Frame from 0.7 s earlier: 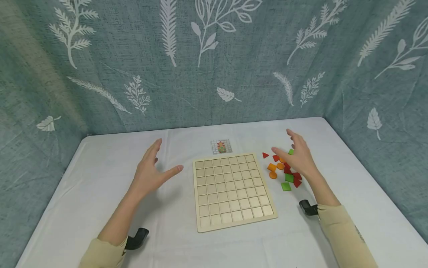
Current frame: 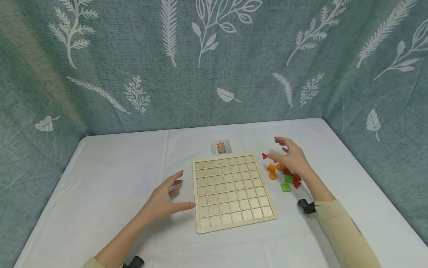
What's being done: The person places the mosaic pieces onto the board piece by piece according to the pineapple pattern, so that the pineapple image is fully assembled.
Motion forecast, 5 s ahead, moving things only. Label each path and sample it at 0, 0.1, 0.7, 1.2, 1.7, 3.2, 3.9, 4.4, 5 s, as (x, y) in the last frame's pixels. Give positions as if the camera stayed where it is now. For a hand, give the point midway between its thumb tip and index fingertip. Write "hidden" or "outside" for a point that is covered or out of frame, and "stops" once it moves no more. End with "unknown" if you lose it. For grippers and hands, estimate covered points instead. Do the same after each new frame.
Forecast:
red triangle tile: (265, 156) (265, 156) (265, 156) (265, 156) (265, 156) (265, 153) (261, 148) (251, 154) (236, 163)
left hand: (181, 185) (183, 188) (187, 201) (188, 206) stops
right hand: (261, 145) (261, 147) (257, 152) (257, 154) (256, 155) (254, 153) (250, 149) (239, 155) (225, 163)

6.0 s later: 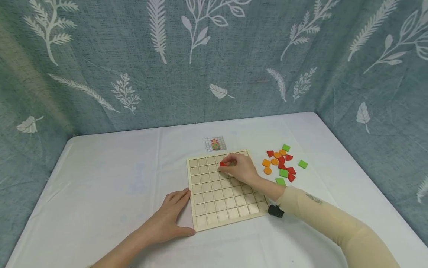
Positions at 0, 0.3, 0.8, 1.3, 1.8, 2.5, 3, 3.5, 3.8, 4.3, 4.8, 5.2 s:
right hand: (212, 165) (212, 165) (212, 166) (215, 169) (217, 171) (217, 170) (224, 168) (237, 164) (244, 164) (254, 162) (260, 159) (259, 159)

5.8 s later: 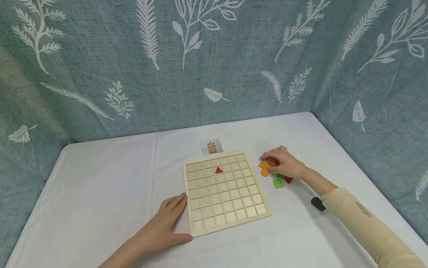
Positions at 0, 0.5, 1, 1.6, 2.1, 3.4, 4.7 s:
orange square tile: (263, 165) (261, 166) (261, 166) (260, 165) (256, 162) (231, 174) (221, 178)
right hand: (254, 163) (254, 164) (254, 165) (253, 165) (250, 162) (225, 172) (215, 176)

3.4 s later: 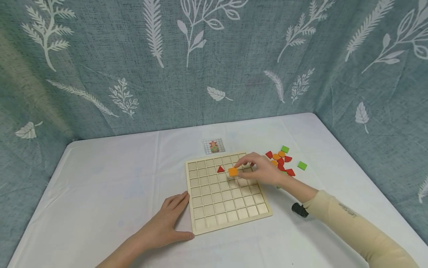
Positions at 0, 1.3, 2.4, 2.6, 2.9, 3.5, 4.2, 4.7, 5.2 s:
orange square tile: (233, 172) (223, 177) stops
right hand: (227, 171) (217, 175) (216, 174) (216, 174) (216, 174) (217, 176) (218, 179) stops

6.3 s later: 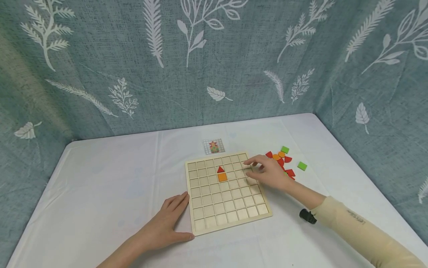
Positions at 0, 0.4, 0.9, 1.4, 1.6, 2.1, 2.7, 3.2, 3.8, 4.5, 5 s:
right hand: (236, 168) (244, 165) (251, 159) (257, 154) (259, 154) (260, 153) (260, 154) (260, 154) (260, 154) (259, 154) (254, 154)

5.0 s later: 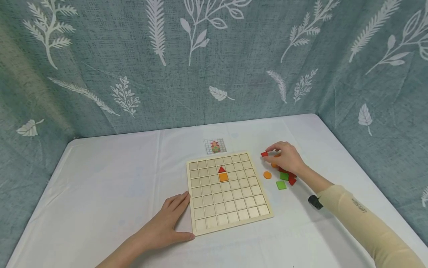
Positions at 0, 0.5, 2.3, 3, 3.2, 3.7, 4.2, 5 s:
red quarter-circle tile: (264, 154) (253, 159) (232, 174) stops
right hand: (256, 154) (243, 159) (223, 175) (224, 176) (224, 175) (223, 175) (223, 176) (234, 170)

